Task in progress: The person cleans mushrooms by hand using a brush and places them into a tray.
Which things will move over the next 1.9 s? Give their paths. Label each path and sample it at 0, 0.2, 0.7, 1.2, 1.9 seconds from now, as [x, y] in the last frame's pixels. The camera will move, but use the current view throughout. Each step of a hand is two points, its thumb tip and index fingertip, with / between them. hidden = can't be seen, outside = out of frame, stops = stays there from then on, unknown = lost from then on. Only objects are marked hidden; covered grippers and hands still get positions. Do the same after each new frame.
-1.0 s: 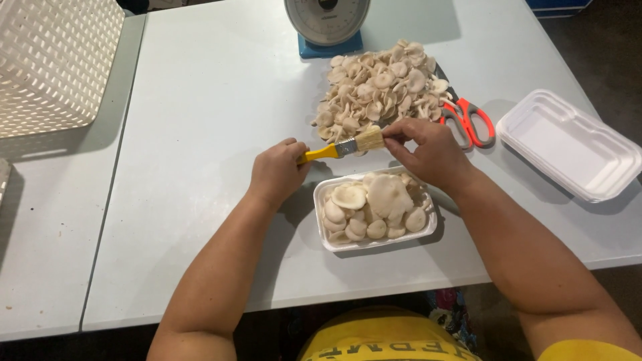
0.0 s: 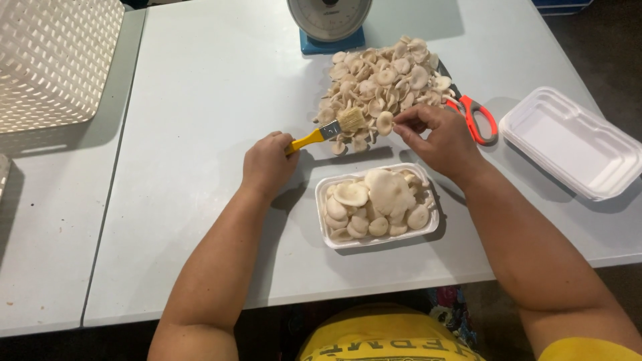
yellow-handled brush: [324, 133] [339, 143] [323, 134] [338, 144] [341, 148]
small oyster mushroom: [384, 122] [380, 129] [386, 123] [377, 140] [377, 140]
left hand: [291, 152]/[294, 148] [304, 156]/[304, 152] [291, 153]/[292, 149] [303, 158]/[303, 152] [307, 159]/[307, 155]
right hand: [398, 129]/[397, 121] [392, 136]/[391, 127] [399, 125]/[399, 117] [387, 137]/[384, 131] [387, 141]/[383, 134]

